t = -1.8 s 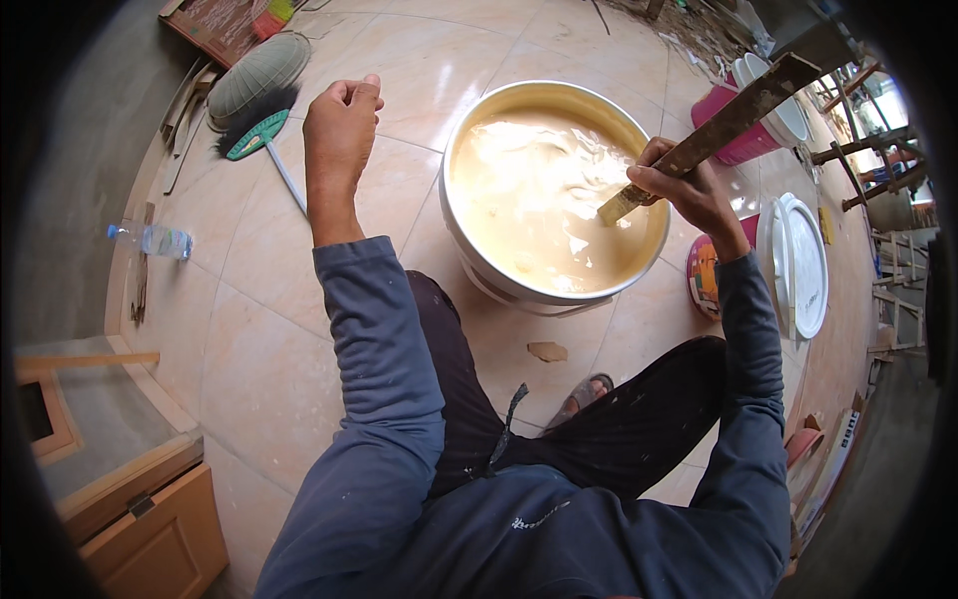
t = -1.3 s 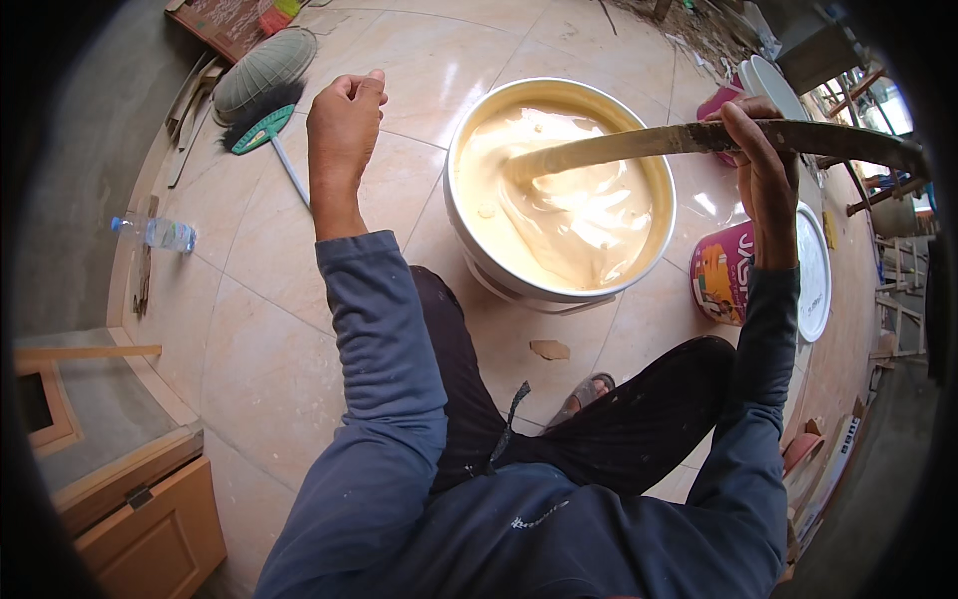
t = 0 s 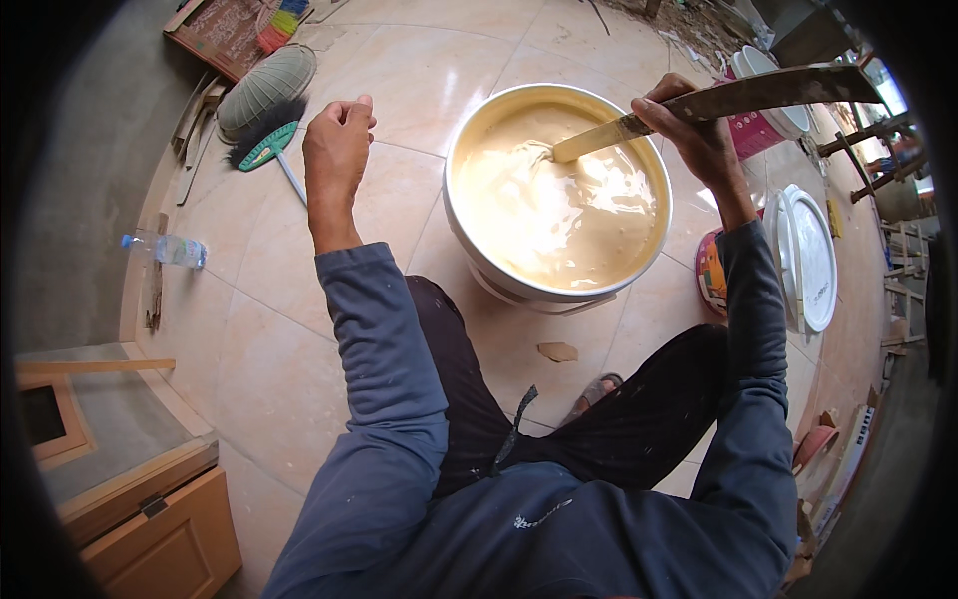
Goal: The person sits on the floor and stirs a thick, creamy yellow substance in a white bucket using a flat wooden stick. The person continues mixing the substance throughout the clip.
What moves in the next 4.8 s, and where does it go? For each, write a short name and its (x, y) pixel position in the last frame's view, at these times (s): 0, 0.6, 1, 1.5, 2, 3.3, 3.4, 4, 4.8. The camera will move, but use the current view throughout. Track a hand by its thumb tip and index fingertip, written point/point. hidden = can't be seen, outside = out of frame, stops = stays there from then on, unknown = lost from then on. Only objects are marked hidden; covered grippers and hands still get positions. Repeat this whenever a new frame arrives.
flat wooden stirring stick: (689, 106) (691, 146) (681, 111) (678, 137) (684, 113) (664, 112) (666, 112) (680, 114) (691, 128)
left hand: (366, 96)/(369, 118) (355, 101)/(359, 120) (354, 98)/(358, 115) (348, 100)/(353, 118) (350, 101)/(355, 118) (345, 111)/(350, 132) stops
right hand: (640, 109)/(644, 113) (650, 157)/(656, 163) (647, 111)/(649, 114) (631, 158)/(637, 161) (684, 99)/(682, 101) (602, 139)/(614, 142) (602, 145)/(614, 147) (670, 97)/(670, 100) (657, 131)/(663, 135)

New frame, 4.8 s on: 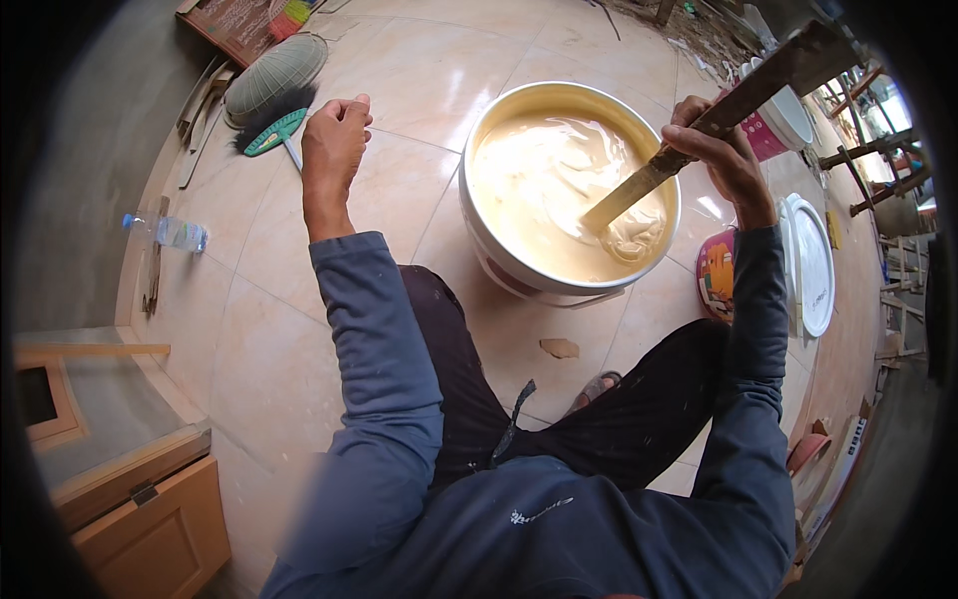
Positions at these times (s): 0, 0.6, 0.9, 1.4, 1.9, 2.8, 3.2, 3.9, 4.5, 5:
flat wooden stirring stick: (704, 132) (674, 107) (682, 131) (692, 125) (684, 116) (691, 108) (695, 130) (688, 112) (698, 139) (683, 109)
right hand: (672, 133)/(676, 137) (614, 122)/(626, 128) (629, 160)/(641, 163) (691, 112)/(693, 113) (634, 134)/(646, 139) (635, 108)/(643, 116) (650, 152)/(660, 156) (637, 116)/(645, 123) (698, 116)/(696, 119) (632, 118)/(641, 125)

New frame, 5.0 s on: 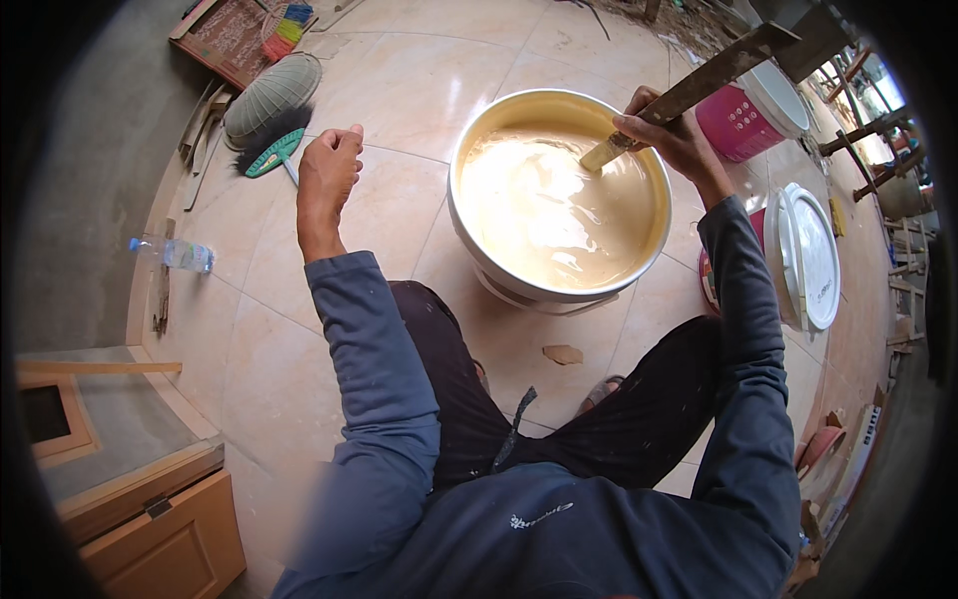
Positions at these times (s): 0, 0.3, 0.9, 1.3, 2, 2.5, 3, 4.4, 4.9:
flat wooden stirring stick: (668, 105) (656, 125) (679, 101) (663, 116) (666, 105) (668, 111) (688, 135) (675, 107) (664, 121)
left hand: (358, 125)/(358, 145) (359, 125)/(359, 144) (361, 126)/(360, 148) (359, 129)/(357, 151) (371, 127)/(366, 145) (369, 127)/(367, 147) (376, 125)/(372, 147) (377, 128)/(372, 148) (378, 132)/(374, 150)
right hand: (616, 119)/(626, 125) (613, 153)/(623, 154) (649, 97)/(655, 100) (614, 153)/(627, 154) (635, 98)/(640, 104) (626, 139)/(639, 143) (714, 100)/(710, 104) (632, 104)/(639, 112) (608, 153)/(622, 158)

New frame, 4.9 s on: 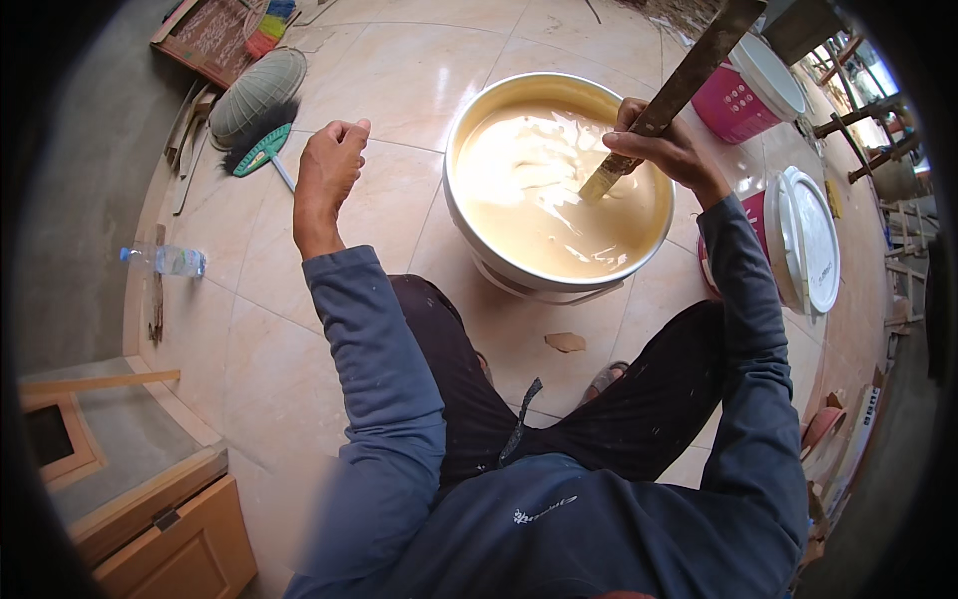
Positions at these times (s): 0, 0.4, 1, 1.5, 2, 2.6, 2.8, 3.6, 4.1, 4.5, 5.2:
flat wooden stirring stick: (666, 105) (670, 112) (664, 112) (672, 111) (664, 100) (678, 108) (680, 91) (691, 126) (662, 83) (668, 106) (667, 81)
right hand: (610, 138)/(624, 143) (670, 93)/(671, 99) (609, 134)/(626, 141) (659, 96)/(664, 100) (608, 128)/(622, 131) (705, 79)/(700, 80) (665, 80)/(667, 80) (717, 90)/(713, 93) (601, 98)/(615, 104) (620, 140)/(635, 139) (606, 95)/(618, 99)

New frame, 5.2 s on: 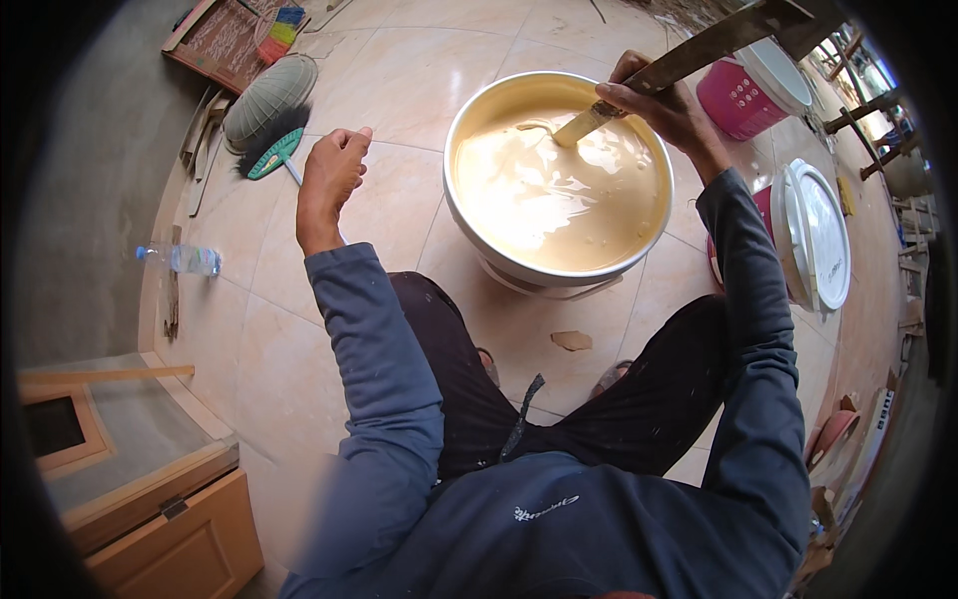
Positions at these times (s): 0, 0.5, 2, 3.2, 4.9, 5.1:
flat wooden stirring stick: (659, 73) (636, 118) (721, 72) (653, 48) (654, 86) (723, 73)
left hand: (367, 127)/(363, 148) (359, 78)/(364, 94) unknown
right hand: (599, 90)/(612, 93) (594, 139)/(614, 137) (574, 86)/(597, 52) (594, 87)/(596, 67) (580, 133)/(576, 122) (610, 86)/(601, 66)

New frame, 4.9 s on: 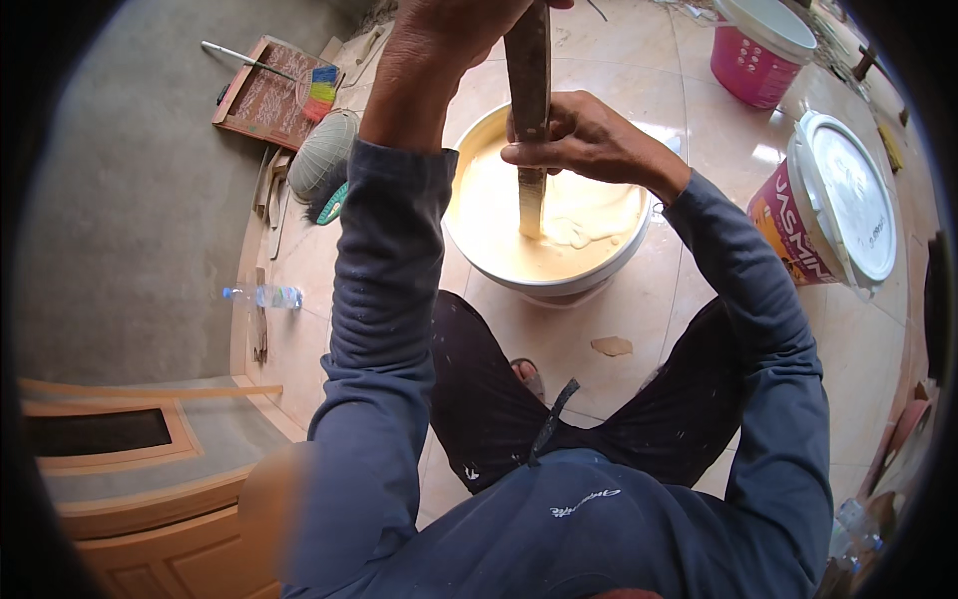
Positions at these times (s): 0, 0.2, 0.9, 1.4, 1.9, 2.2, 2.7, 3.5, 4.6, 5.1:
flat wooden stirring stick: (528, 97) (521, 70) (538, 105) (531, 68) (526, 105) (495, 109) (545, 81) (524, 76) (504, 87) (482, 140)
right hand: (508, 155)/(517, 142) (501, 111)/(502, 92) (523, 165)/(530, 152) (517, 109)/(522, 90) (528, 160)/(533, 148) (493, 154)/(499, 131) (545, 125)/(554, 112) (519, 117)/(521, 98) (522, 127)/(527, 113) (494, 188)/(506, 175)

